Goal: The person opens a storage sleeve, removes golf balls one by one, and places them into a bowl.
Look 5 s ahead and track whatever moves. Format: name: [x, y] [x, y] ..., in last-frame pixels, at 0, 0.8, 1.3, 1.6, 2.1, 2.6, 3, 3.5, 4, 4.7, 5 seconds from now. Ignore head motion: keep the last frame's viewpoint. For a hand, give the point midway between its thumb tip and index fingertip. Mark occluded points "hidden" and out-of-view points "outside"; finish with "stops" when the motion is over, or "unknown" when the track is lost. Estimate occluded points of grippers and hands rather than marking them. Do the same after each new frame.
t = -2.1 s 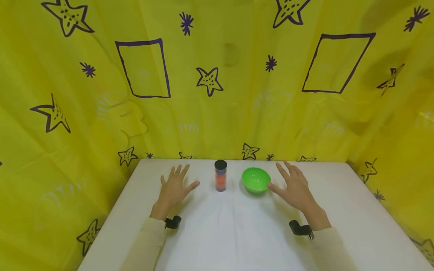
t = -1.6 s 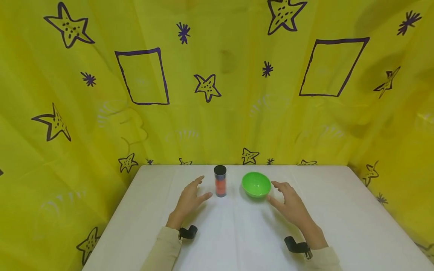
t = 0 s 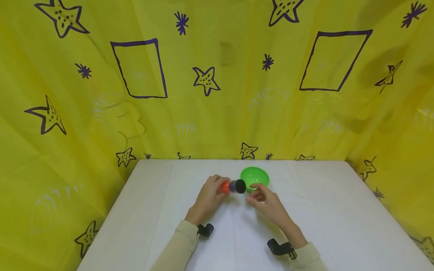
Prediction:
clear plastic golf ball sleeve: [230, 186] [231, 195] [230, 197] [229, 198] [225, 194] [224, 193] [223, 191] [223, 191] [223, 191] [226, 193] [228, 194]
round black cap: [240, 186] [248, 195] [247, 198] [246, 199] [246, 198] [246, 203] [250, 204] [249, 205] [247, 207] stops
blue golf ball: [233, 186] [239, 195] [239, 198] [238, 199] [235, 195] [233, 193] [232, 191] [233, 191] [233, 191] [235, 194] [237, 195]
orange golf ball: [227, 187] [229, 194] [227, 196] [226, 197] [223, 194] [221, 192] [220, 190] [221, 190] [221, 190] [223, 192] [224, 194]
orange golf ball: [222, 188] [219, 195] [218, 196] [217, 196] [213, 194] [211, 193] [210, 191] [211, 191] [210, 191] [213, 192] [214, 194]
left hand: [233, 188] [234, 197] [233, 199] [232, 201] [229, 197] [227, 195] [225, 193] [226, 193] [226, 193] [228, 195] [230, 196]
right hand: [251, 194] [249, 197] [249, 202] [248, 203] [249, 201] [249, 206] [254, 207] [253, 207] [252, 208] [250, 201] [249, 199]

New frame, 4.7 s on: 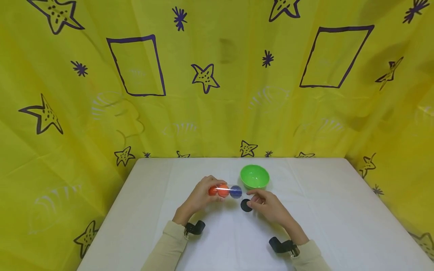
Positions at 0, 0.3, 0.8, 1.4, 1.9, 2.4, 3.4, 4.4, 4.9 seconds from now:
blue golf ball: [235, 192] [238, 194] [238, 197] [237, 198] [241, 198] [248, 199] [259, 188] [261, 173] [258, 175]
orange golf ball: [223, 190] [224, 192] [225, 194] [225, 194] [229, 194] [235, 194] [234, 193] stops
orange golf ball: [213, 190] [214, 192] [215, 193] [215, 193] [217, 193] [223, 192] [222, 192] stops
right hand: [250, 200] [249, 198] [248, 200] [248, 199] [248, 200] [250, 200] [262, 189] [266, 172] [263, 174]

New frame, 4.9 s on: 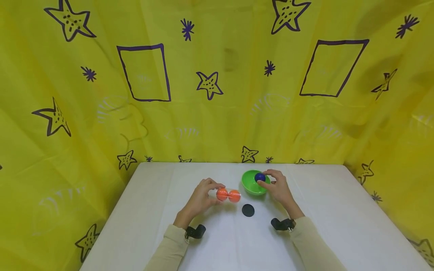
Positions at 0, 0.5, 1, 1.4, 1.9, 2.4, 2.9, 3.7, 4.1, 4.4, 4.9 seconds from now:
blue golf ball: [260, 178] [258, 179] [257, 180] [254, 186] stops
orange golf ball: [234, 196] [235, 196] [234, 196] [234, 196] [235, 196] [235, 196] [236, 197] [243, 200] [248, 200] [249, 199] [254, 196]
orange golf ball: [222, 194] [222, 195] [222, 195] [223, 195] [222, 195] [223, 195] [224, 196] [231, 197] [234, 195] stops
right hand: [264, 178] [262, 179] [261, 180] [264, 179] [272, 179] [255, 197] [247, 202] [247, 202] [249, 201] [251, 200] [256, 198]

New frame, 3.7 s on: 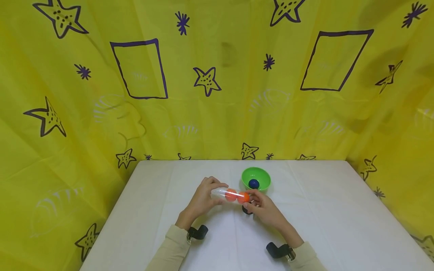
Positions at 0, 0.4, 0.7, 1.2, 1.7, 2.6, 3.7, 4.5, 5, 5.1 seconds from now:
orange golf ball: [243, 198] [248, 198] [249, 197] [253, 194] [262, 191] [273, 185] [266, 175] [261, 175] [253, 179] [253, 179]
right hand: [247, 200] [249, 199] [251, 198] [256, 196] [264, 192] [276, 186] [271, 172] stops

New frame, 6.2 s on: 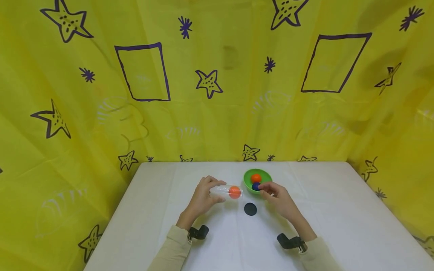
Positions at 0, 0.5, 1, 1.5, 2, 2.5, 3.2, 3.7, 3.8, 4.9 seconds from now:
orange golf ball: [235, 192] [237, 195] [237, 196] [245, 198] [249, 198] [254, 195] [262, 190] [270, 184] [271, 183] [266, 174]
right hand: [263, 190] [252, 197] [250, 200] [249, 199] [251, 200] [257, 196] [265, 192] [272, 185] [273, 183] [269, 174]

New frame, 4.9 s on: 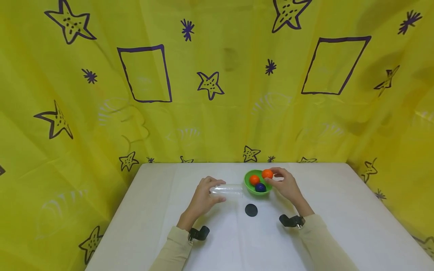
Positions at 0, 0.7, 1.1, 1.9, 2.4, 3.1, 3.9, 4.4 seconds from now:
right hand: [270, 174] [269, 176] [269, 177] [273, 176] [273, 180] [268, 192] [270, 195] [272, 195]

